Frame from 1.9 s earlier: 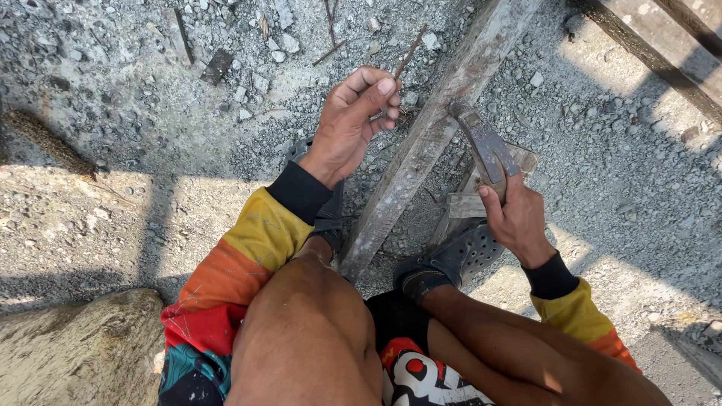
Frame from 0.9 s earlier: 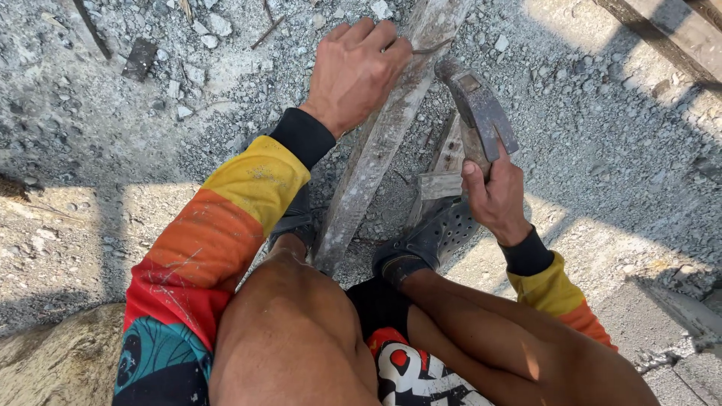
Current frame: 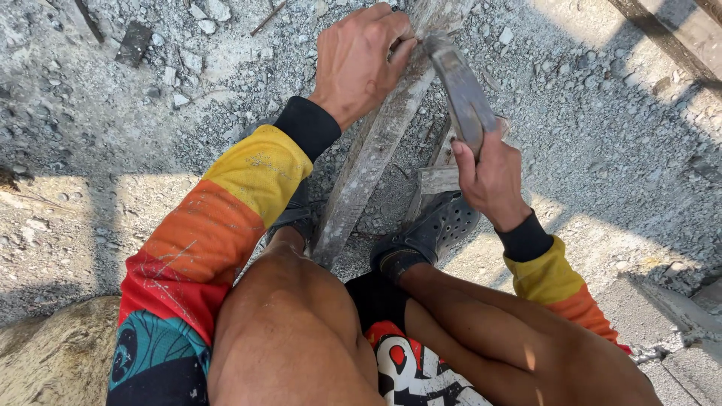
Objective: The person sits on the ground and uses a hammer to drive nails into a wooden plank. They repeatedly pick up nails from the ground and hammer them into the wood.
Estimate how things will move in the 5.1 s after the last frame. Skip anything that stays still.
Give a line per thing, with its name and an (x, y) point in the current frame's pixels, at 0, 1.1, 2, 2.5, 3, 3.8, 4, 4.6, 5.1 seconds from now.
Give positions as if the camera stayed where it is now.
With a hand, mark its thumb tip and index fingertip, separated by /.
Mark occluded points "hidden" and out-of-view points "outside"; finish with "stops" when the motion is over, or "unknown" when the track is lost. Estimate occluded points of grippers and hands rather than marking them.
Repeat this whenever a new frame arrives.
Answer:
claw hammer with wooden handle: (465, 99) (490, 105) (485, 93) (483, 94) (472, 101) (475, 94) (484, 103) (484, 95) (503, 111)
bent rusty nail: (411, 39) (431, 55) (421, 44) (425, 46) (423, 46) (421, 44) (424, 45) stops
left hand: (408, 39)/(397, 43) (414, 40)/(418, 29) (409, 39)/(382, 57) (413, 40)/(382, 55) (413, 40)/(382, 58) (411, 39)/(377, 58) (413, 38)/(380, 58) (413, 40)/(382, 58) (415, 41)/(387, 58)
right hand: (460, 141)/(473, 117) (479, 153)/(484, 112) (476, 140)/(489, 102) (476, 141)/(488, 103) (470, 144)/(475, 119) (470, 142)/(484, 113) (475, 148)/(474, 126) (476, 138)/(481, 121) (485, 154)/(477, 155)

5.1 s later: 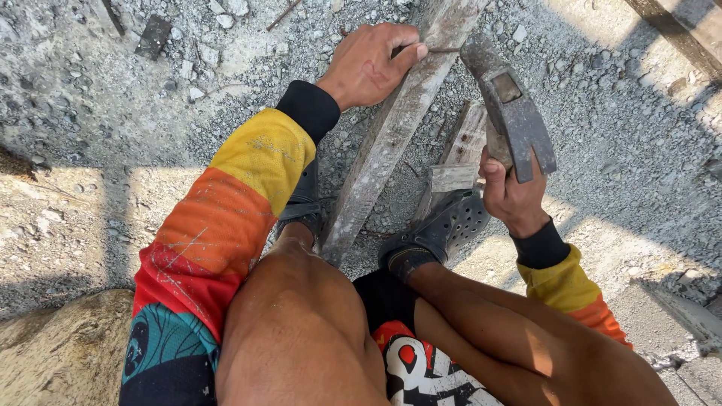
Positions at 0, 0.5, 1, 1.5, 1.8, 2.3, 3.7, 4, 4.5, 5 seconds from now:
claw hammer with wooden handle: (510, 115) (507, 107) (501, 105) (501, 109) (493, 107) (479, 103) (547, 127) (520, 90) (544, 88) (543, 63)
bent rusty nail: (438, 51) (435, 51) (433, 51) (433, 51) (431, 50) (429, 52) (451, 16) outside (447, 1) (441, 4)
left hand: (424, 46)/(396, 62) (424, 46)/(390, 64) (419, 45)/(382, 67) (421, 47)/(388, 66) (420, 46)/(390, 67) (422, 47)/(393, 68) outside/(408, 7) outside/(409, 10) (423, 7)/(406, 13) (416, 9)/(402, 20)
right hand: (492, 158)/(484, 159) (495, 150)/(491, 145) (493, 149)/(491, 137) (487, 152)/(480, 130) (482, 148)/(484, 125) (472, 147)/(490, 123) (510, 192)/(520, 156) (494, 158)/(506, 135) (508, 147)/(511, 132) (510, 131)/(545, 84)

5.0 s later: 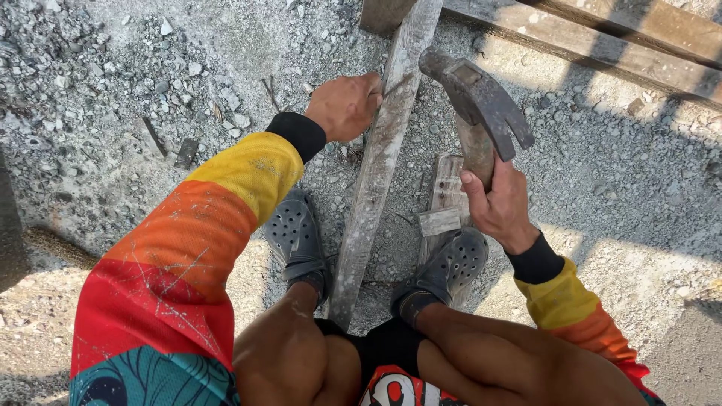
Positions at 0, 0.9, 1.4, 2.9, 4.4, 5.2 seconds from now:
claw hammer with wooden handle: (476, 115) (476, 121) (442, 132) (441, 132) (443, 125) (464, 139)
right hand: (466, 171)/(485, 129) (460, 172)/(462, 156) (441, 177)/(452, 154) (445, 179)/(455, 159) (440, 178)/(456, 160) (452, 177)/(450, 173)

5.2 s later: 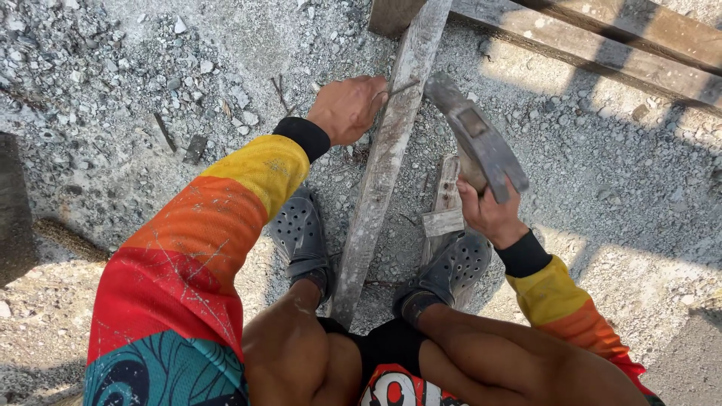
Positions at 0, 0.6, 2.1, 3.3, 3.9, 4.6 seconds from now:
claw hammer with wooden handle: (477, 141) (459, 139) (439, 143) (443, 141) (449, 149) (437, 151)
left hand: (384, 90)/(372, 100) (371, 97)/(372, 90) (379, 94)/(377, 96) (383, 99)/(379, 97) (395, 83)/(394, 75) (391, 100)/(401, 84)
right hand: (464, 179)/(462, 175) (456, 185)/(462, 171) (439, 181)/(455, 161) (435, 182)/(455, 165) (445, 193)/(457, 185) (439, 189)/(445, 178)

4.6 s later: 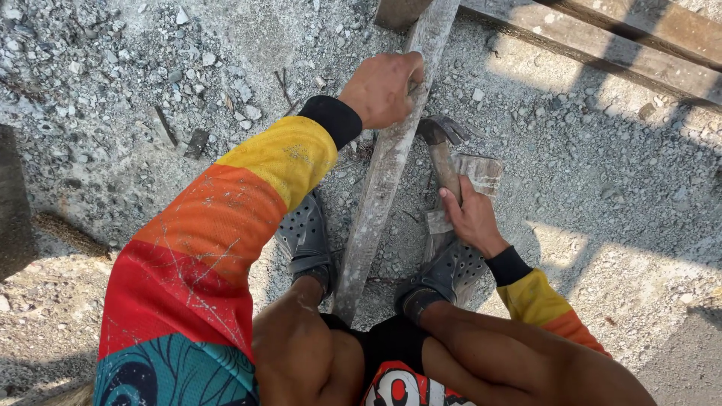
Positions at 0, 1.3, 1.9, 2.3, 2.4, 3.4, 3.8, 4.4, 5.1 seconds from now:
claw hammer with wooden handle: (442, 152) (466, 141) (440, 148) (449, 143) (456, 142) (454, 136) (462, 143) (455, 139) (444, 140)
bent rusty nail: (415, 87) (412, 105) (403, 107) (405, 105) (405, 104) (402, 104) (404, 103) (402, 103) (398, 104)
left hand: (399, 99)/(409, 83) (389, 104)/(394, 101) (388, 108)/(389, 109) (386, 107)/(384, 108) (383, 105)/(383, 109) (385, 109)/(383, 112) (383, 107)/(379, 115) (380, 105)/(378, 114) (375, 105)/(373, 122)
right hand: (443, 190)/(449, 179) (461, 189)/(461, 179) (446, 188)/(463, 170) (451, 190)/(464, 173) (455, 190)/(469, 176) (456, 183)/(469, 164) (455, 189)/(460, 170) (456, 183)/(474, 162) (446, 177)/(466, 155)

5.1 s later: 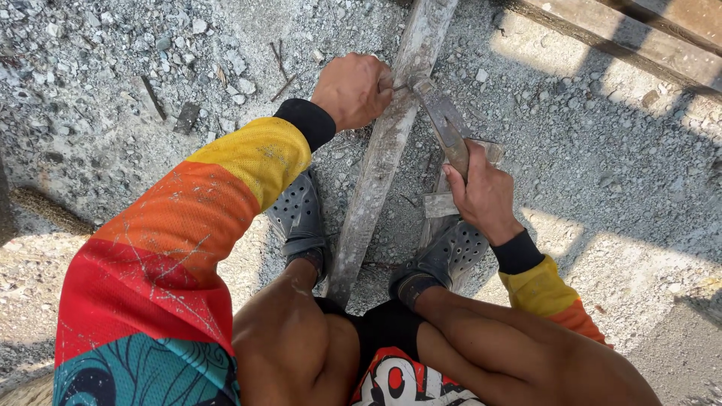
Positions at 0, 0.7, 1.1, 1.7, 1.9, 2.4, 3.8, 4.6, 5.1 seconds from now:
claw hammer with wooden handle: (446, 126) (441, 127) (447, 123) (444, 121) (443, 123) (473, 135) (451, 125) (452, 133) (448, 146)
bent rusty nail: (399, 88) (398, 89) (397, 89) (399, 93) (398, 92) (401, 89) (400, 90) (401, 99) (388, 100)
left hand: (375, 88)/(373, 106) (377, 91)/(373, 105) (379, 94)/(376, 104) (388, 103)/(378, 102) (386, 101)/(379, 103) (385, 100)/(381, 101) (389, 109)/(379, 106) (389, 110)/(388, 111) (388, 102)/(385, 107)
right hand: (448, 165)/(468, 143) (444, 166)/(463, 143) (449, 167)/(463, 146) (446, 166)/(463, 147) (446, 164)/(465, 145) (461, 186)/(473, 167) (451, 168)/(464, 155) (447, 170)/(465, 151) (442, 190)/(466, 165)

